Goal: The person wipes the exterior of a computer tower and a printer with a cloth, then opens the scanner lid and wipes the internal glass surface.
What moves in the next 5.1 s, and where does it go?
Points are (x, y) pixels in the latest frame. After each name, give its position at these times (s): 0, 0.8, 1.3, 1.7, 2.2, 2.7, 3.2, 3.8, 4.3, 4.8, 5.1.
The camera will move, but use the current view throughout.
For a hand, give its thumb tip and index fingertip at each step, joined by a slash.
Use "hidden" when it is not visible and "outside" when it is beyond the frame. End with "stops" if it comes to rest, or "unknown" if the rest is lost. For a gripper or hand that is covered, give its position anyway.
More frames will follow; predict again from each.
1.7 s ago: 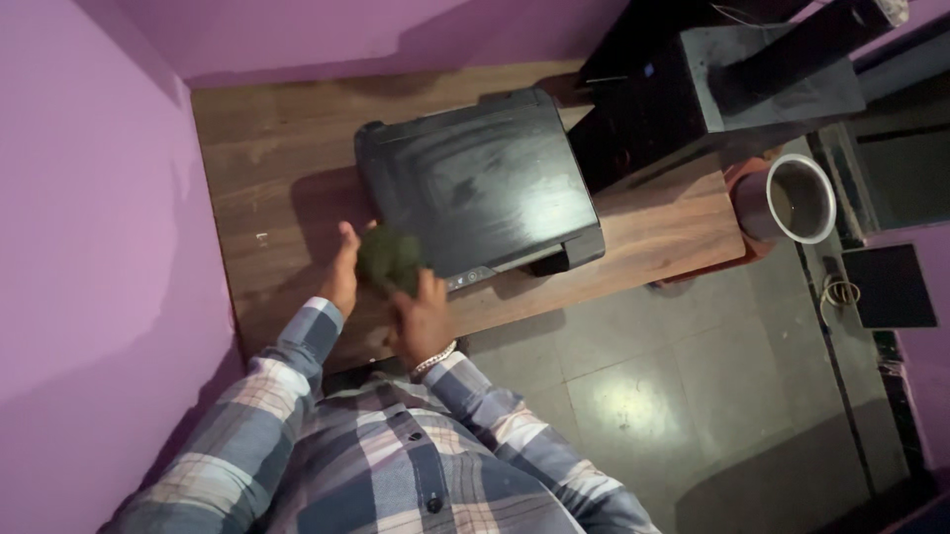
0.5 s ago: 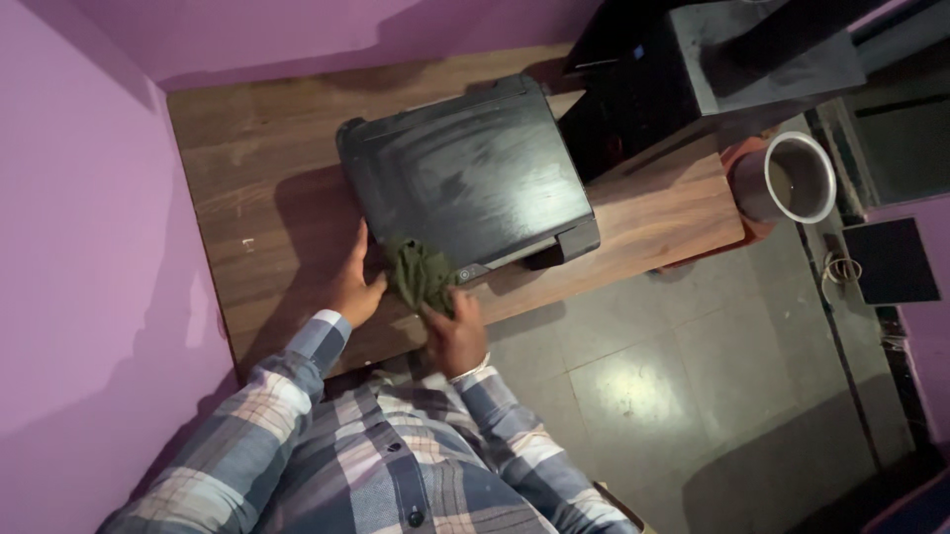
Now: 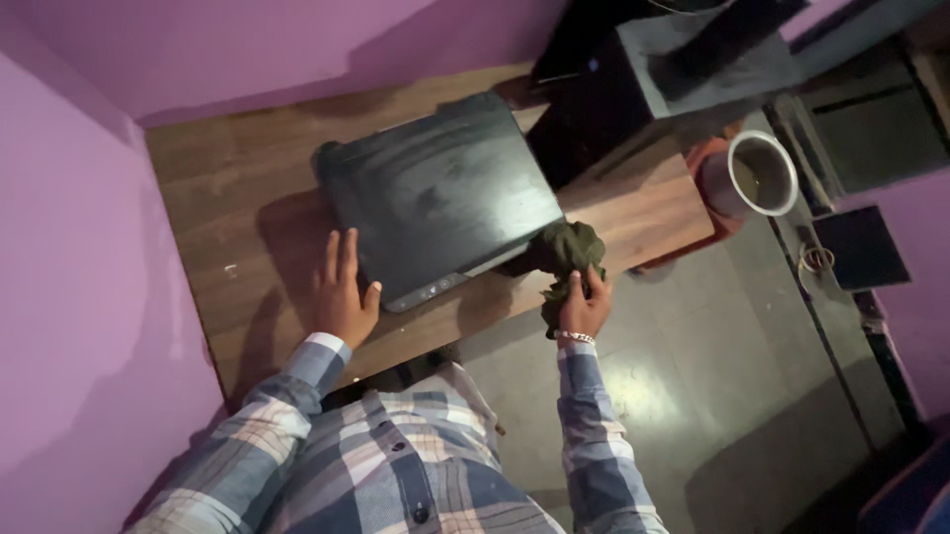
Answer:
dark green cloth: (568, 257) (626, 286) (618, 266) (609, 298) (577, 306) (516, 261) (470, 277) (493, 263) (434, 287) (442, 286) (480, 269)
black scanner lid with white underside: (439, 196) (452, 156) (442, 72) (422, 68) stops
left hand: (382, 287)/(355, 232) (478, 237)/(483, 229) (391, 27)/(398, 17) (347, 37)/outside (247, 86)/(208, 22) (360, 292)/(333, 274) (363, 299)/(343, 282) (350, 295)/(332, 279) (335, 268)/(322, 254) (334, 273)/(319, 257) (330, 271)/(322, 262)
right hand: (576, 273)/(586, 263) (641, 294)/(644, 286) (635, 277)/(637, 266) (626, 307)/(630, 298) (588, 321)/(590, 307) (522, 282)/(527, 246) (466, 310)/(473, 263) (490, 297)/(496, 250) (442, 308)/(435, 262) (461, 309)/(446, 264) (482, 297)/(478, 254)

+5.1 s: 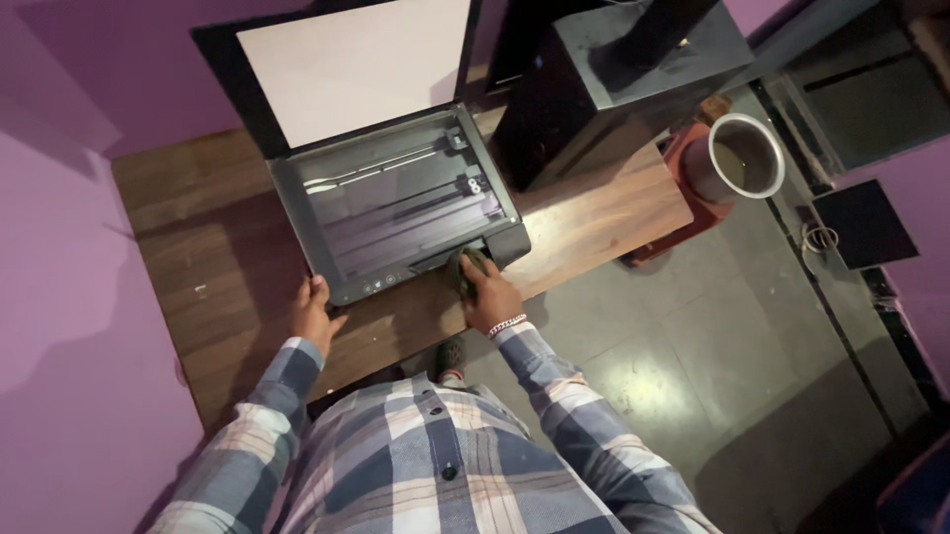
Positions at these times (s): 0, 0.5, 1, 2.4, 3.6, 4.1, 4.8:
dark green cloth: (466, 271) (470, 269) (469, 286) (366, 217) (353, 238) (298, 147) (357, 240)
left hand: (318, 279)/(314, 270) (353, 292)/(342, 291) (353, 297)/(342, 295) (264, 260)/(298, 249) (381, 309)/(369, 271) (395, 310)/(365, 266) (381, 320)/(368, 264)
right hand: (469, 300)/(463, 257) (464, 299)/(457, 265) (483, 297)/(485, 272) (352, 219)/(371, 185) (348, 237)/(362, 224) (315, 159)/(312, 137) (353, 242)/(361, 227)

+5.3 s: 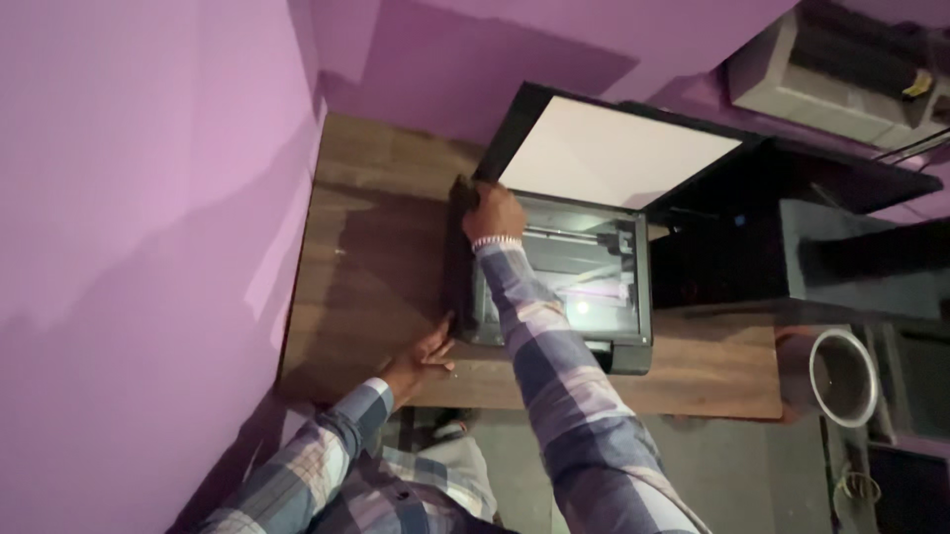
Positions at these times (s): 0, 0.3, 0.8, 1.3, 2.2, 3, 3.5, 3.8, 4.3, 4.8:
dark green cloth: (463, 200) (456, 196) (458, 325) (612, 384) (654, 262) (650, 286) (656, 337) (651, 368) (647, 383) (622, 369)
left hand: (444, 373)/(447, 320) (440, 367)/(439, 313) (426, 333)/(446, 303) (441, 310)/(432, 295) (454, 312)/(436, 301) (440, 310)/(431, 296) (439, 320)/(426, 304) (436, 320)/(423, 304) (436, 318)/(421, 304) (434, 322)/(415, 308)
right hand: (474, 198)/(473, 183) (468, 214)/(471, 206) (468, 342)/(473, 328) (613, 389)/(625, 375) (667, 274)/(657, 248) (660, 297)/(651, 276) (669, 354)/(668, 332) (660, 382)/(658, 361) (632, 400)/(646, 370) (610, 397)/(623, 358)

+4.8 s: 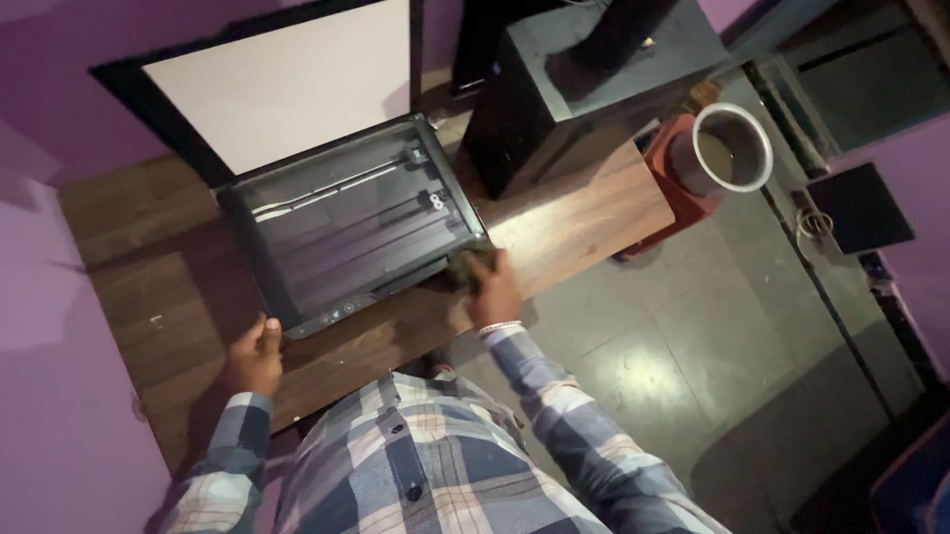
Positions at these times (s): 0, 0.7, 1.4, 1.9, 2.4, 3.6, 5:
dark green cloth: (469, 266) (485, 293) (488, 306) (459, 301) (385, 328) (377, 301) (295, 359)
left hand: (276, 320)/(263, 316) (278, 324)/(275, 318) (271, 321)/(266, 312) (267, 317)/(254, 309) (322, 363)/(325, 346) (280, 409)/(288, 397) (273, 385)/(288, 373)
right hand: (473, 296)/(463, 256) (497, 310)/(496, 280) (490, 299)/(498, 292) (459, 304)/(465, 284) (386, 337)/(386, 307) (385, 318)/(369, 295) (305, 374)/(278, 332)

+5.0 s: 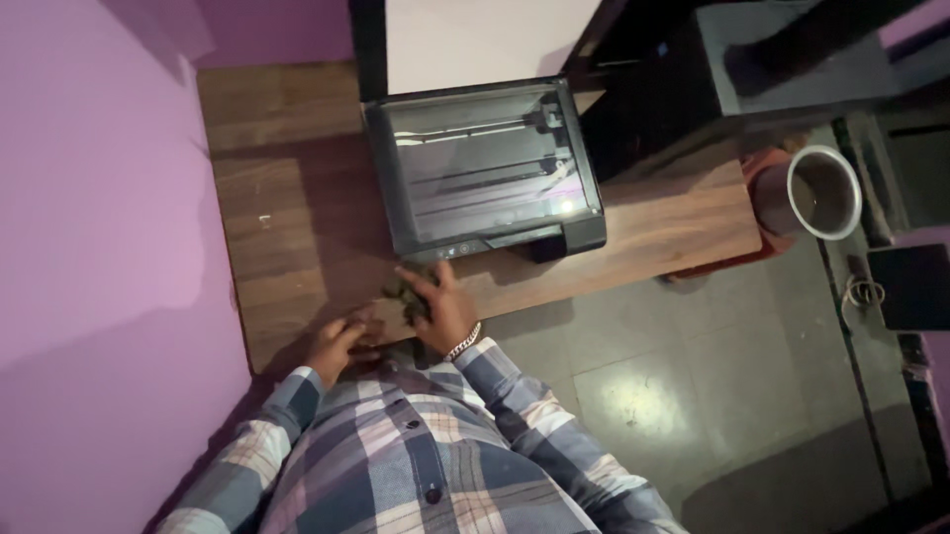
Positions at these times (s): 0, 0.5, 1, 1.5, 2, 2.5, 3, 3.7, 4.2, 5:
dark green cloth: (410, 295) (367, 323) (407, 350) (405, 372) (421, 364) (435, 357) (518, 304) (504, 255) (441, 281) (555, 286)
black printer output tray flap: (508, 246) (508, 246) (500, 237) (510, 227) (515, 252) (511, 268) stops
left hand: (361, 321)/(372, 314) (354, 299)/(374, 304) (383, 337)/(399, 328) (380, 366)/(395, 349) (399, 363)/(408, 345) (418, 350)/(424, 338) (496, 301)/(504, 298) (407, 317)/(410, 299) (422, 306)/(417, 278) (435, 303)/(432, 286)
right hand: (414, 312)/(401, 267) (503, 251)/(490, 260) (503, 229)/(496, 238) (501, 207)/(495, 220) (504, 245)/(498, 248) (503, 260)/(498, 258) (520, 302)/(525, 265) (495, 252)/(523, 244) (447, 301)/(455, 265) (555, 294)/(577, 285)

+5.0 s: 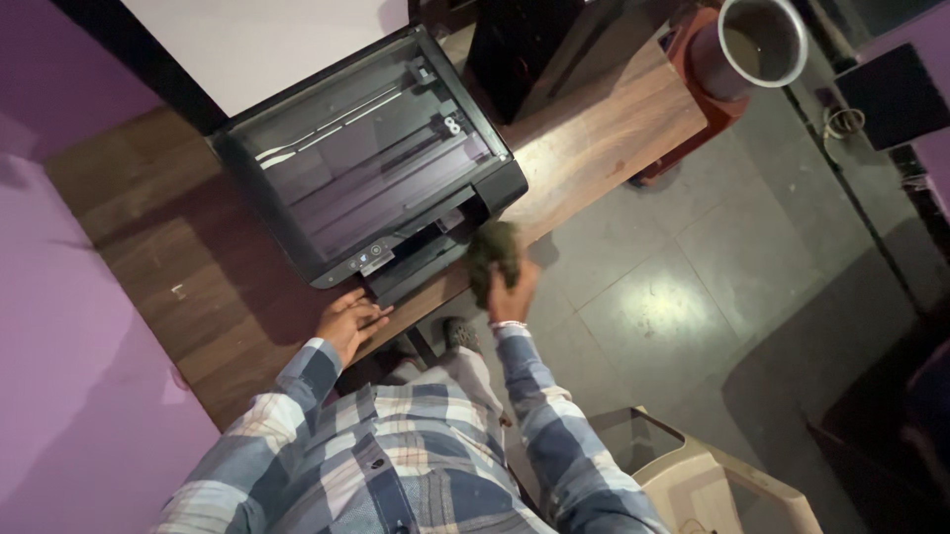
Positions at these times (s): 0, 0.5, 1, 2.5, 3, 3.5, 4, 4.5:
dark green cloth: (494, 257) (471, 259) (406, 313) (385, 301) (392, 290) (382, 299) (484, 253) (455, 256)
left hand: (375, 309)/(370, 290) (376, 316)/(368, 291) (372, 312)/(369, 294) (368, 301)/(365, 287) (366, 303)/(362, 287) (348, 288)/(365, 289) (363, 301)/(364, 290) (368, 305)/(365, 291)
right hand: (497, 265)/(518, 249) (488, 275)/(504, 240) (420, 332)/(422, 295) (407, 328)/(395, 279) (411, 317)/(400, 277) (405, 327)/(390, 290) (493, 266)/(501, 236) (454, 280)/(462, 247)

